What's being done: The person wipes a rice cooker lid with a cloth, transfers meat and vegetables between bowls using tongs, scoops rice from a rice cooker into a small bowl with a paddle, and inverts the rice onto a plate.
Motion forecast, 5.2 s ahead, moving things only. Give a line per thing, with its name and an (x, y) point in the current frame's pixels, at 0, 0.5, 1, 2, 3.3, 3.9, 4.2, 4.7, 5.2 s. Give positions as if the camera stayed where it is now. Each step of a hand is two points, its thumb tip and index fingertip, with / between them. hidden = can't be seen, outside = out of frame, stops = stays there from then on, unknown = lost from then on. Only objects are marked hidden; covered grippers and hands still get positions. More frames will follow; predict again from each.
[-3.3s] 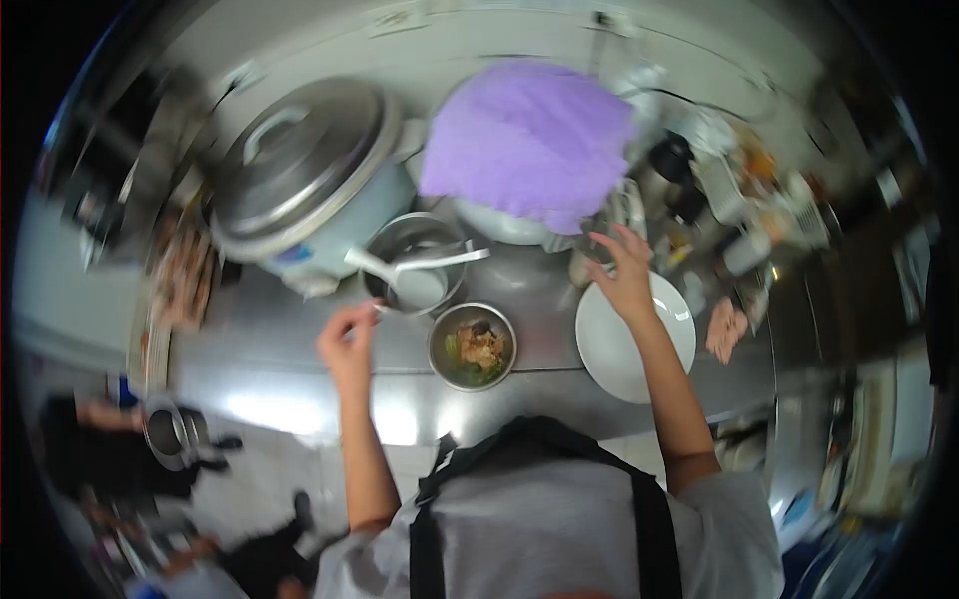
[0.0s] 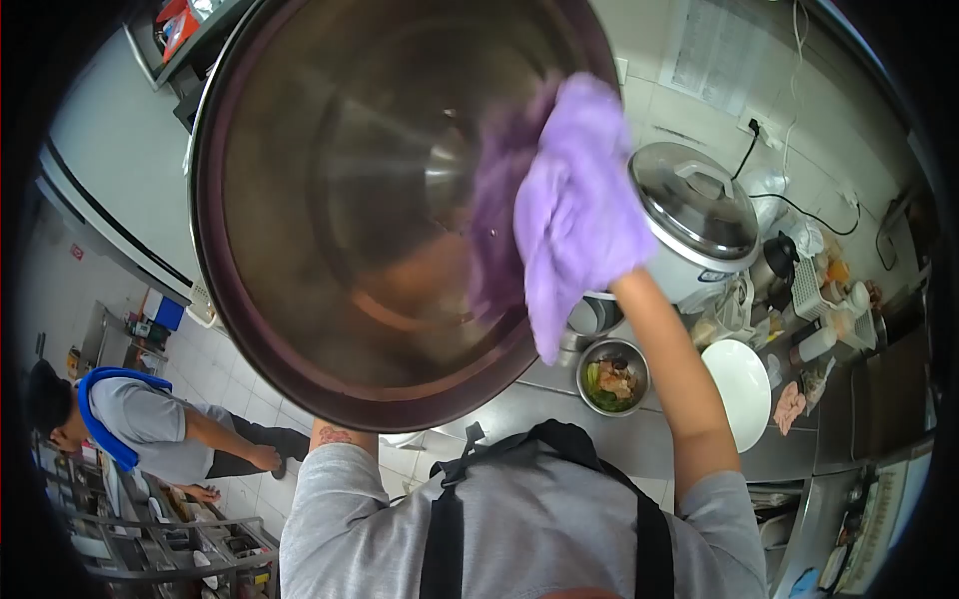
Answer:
purple cloth: (577, 202) (641, 342) (430, 344) (770, 279) (701, 229) stops
medium steel bowl: (611, 376) (611, 376) (611, 376) (611, 376) (511, 357) (497, 345) stops
white plate: (736, 394) (736, 394) (736, 394) (736, 394) (689, 405) (666, 389) stops
white rice paddle: (558, 292) (558, 292) (558, 292) (558, 292) (558, 292) (552, 283) (600, 268) (606, 258) (583, 248)
right hand: (553, 205)/(575, 172) (604, 333)/(628, 303) (372, 356)/(371, 323) (851, 235)/(836, 206) (712, 441)/(737, 420) (555, 295)/(560, 279) (599, 281)/(614, 276) (608, 272)/(625, 270) (628, 281)/(639, 275)

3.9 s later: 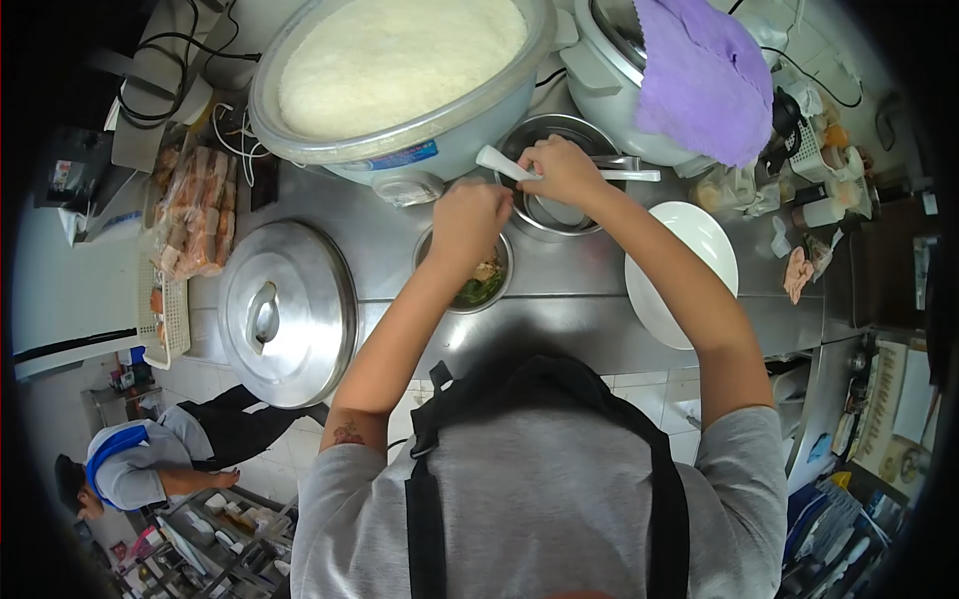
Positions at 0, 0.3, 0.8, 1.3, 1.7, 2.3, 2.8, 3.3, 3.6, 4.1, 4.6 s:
white rice paddle: (520, 174) (597, 159) (591, 135) (555, 152) stops
metal tongs: (607, 160) (607, 160) (607, 160) (601, 152) (634, 180) (634, 228) (621, 255) (679, 241) (580, 275) (481, 250) (576, 282)
small steel bowl: hidden hidden hidden (558, 192) (561, 187) (583, 170) (565, 175) (565, 216) (559, 305) (543, 293) (545, 287)
left hand: (508, 202)/(505, 196) (523, 193)/(515, 189) (525, 189)/(524, 186) (549, 163)/(553, 157) (539, 170)/(547, 162) (540, 175)/(586, 147) (514, 177)/(549, 154) (539, 215)/(531, 198) (546, 303)/(540, 290) (528, 311)/(510, 285) (529, 308)/(517, 281)
right hand: (527, 188)/(529, 164) (592, 169)/(610, 159) (592, 146)/(612, 140) (626, 160)/(638, 149) (667, 218)/(677, 206) (629, 275)/(643, 250) (617, 282)/(631, 255) (673, 304)/(682, 275) (618, 309)/(611, 275) (517, 247)/(503, 235) (613, 300)/(605, 283)

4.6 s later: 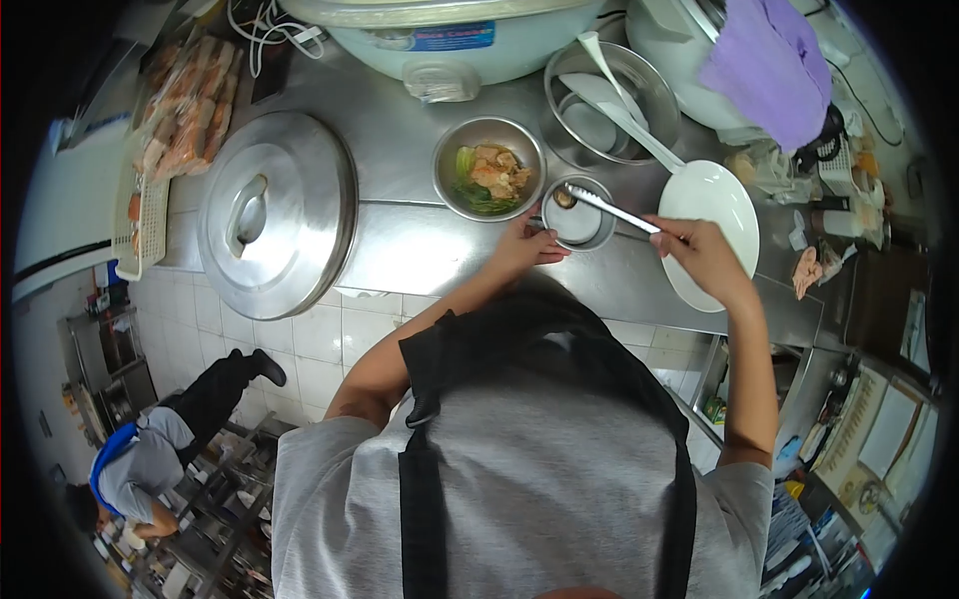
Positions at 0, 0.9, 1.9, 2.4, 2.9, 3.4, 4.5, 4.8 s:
medium steel bowl: (489, 169) (489, 169) (488, 169) (490, 167) (491, 168) (491, 167) (508, 177) (508, 178)
metal tongs: (617, 211) (536, 173) (538, 168) (559, 170) (610, 223) (613, 218) (584, 188) (614, 204)
left hand: (554, 233)/(542, 204) (521, 260)/(526, 238) (467, 217)/(465, 210) (462, 208)/(461, 208) (443, 207)/(439, 193) (438, 205)/(432, 187) (452, 203)/(451, 178) (446, 199)/(448, 179)
right hand: (655, 238)/(647, 220) (578, 190)/(570, 170) (569, 176)/(568, 168) (608, 190)/(600, 175) (646, 256)/(639, 231) (654, 253)/(647, 223) (631, 226)/(621, 194) (656, 259)/(655, 224)

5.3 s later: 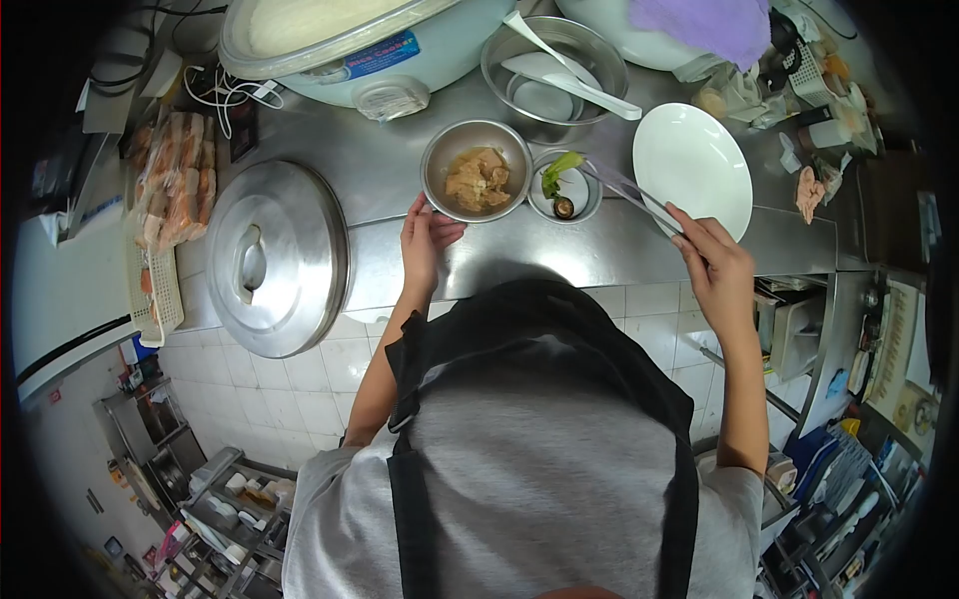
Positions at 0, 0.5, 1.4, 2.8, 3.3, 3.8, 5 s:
metal tongs: (631, 195) (599, 182) (605, 191) (615, 169) (603, 154) (590, 165) (591, 179)
right hand: (679, 241)/(671, 207) (635, 217)/(632, 196) (640, 217)/(635, 195) (662, 185)/(645, 160) (648, 162)/(632, 141) (632, 180)/(624, 166) (627, 190)/(615, 171)

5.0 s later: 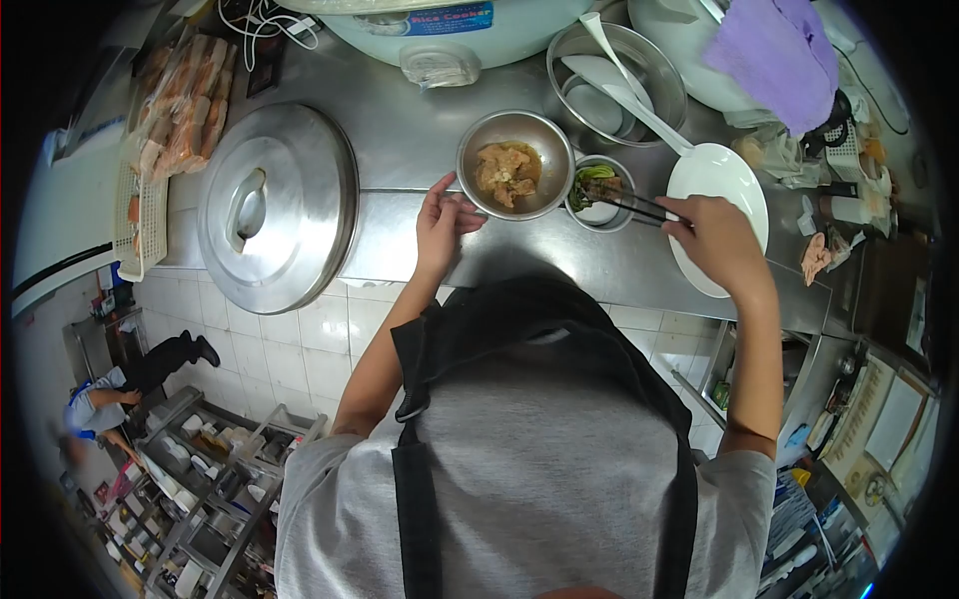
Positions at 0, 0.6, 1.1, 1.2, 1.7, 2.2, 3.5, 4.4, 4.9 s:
metal tongs: (634, 205) (536, 170) (534, 179) (545, 177) (515, 156) (539, 158) (631, 210) (555, 179) (597, 173)
right hand: (667, 226)/(659, 204) (590, 184)/(577, 164) (578, 202)/(571, 181) (591, 202)/(582, 180) (562, 163)/(543, 147) (609, 167)/(575, 145) (682, 205)/(659, 195) (602, 184)/(588, 169) (641, 182)/(623, 168)

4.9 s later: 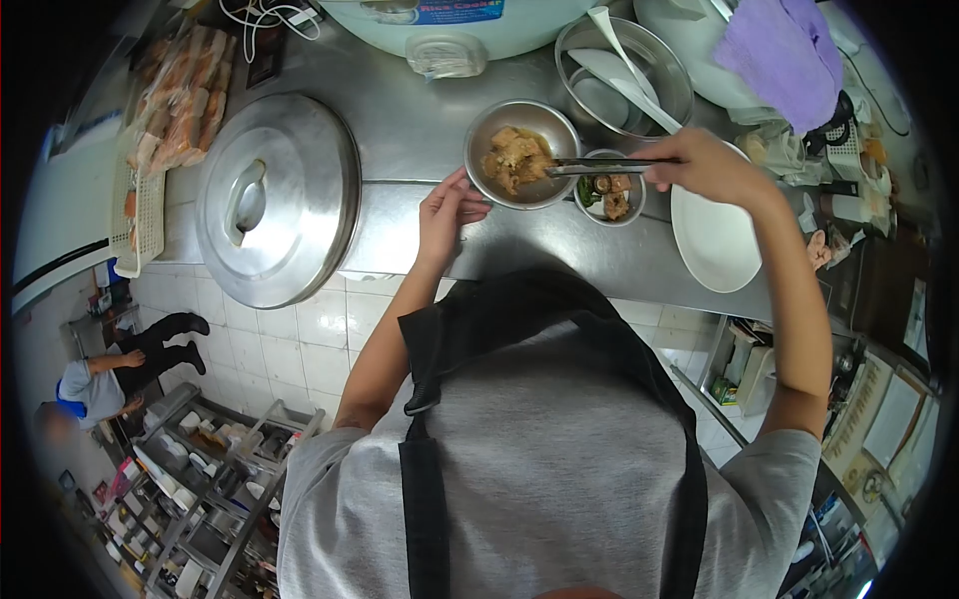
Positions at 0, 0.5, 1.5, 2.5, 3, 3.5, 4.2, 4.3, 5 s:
metal tongs: (607, 166) (646, 202) (557, 146) (616, 139) (618, 185) (631, 193) stops
right hand: (651, 176)/(632, 161) (687, 201)/(685, 204) (603, 155)/(591, 138) (676, 168)/(656, 139) (669, 185)/(646, 175) (683, 199)/(659, 184) (683, 211)/(663, 191) stops

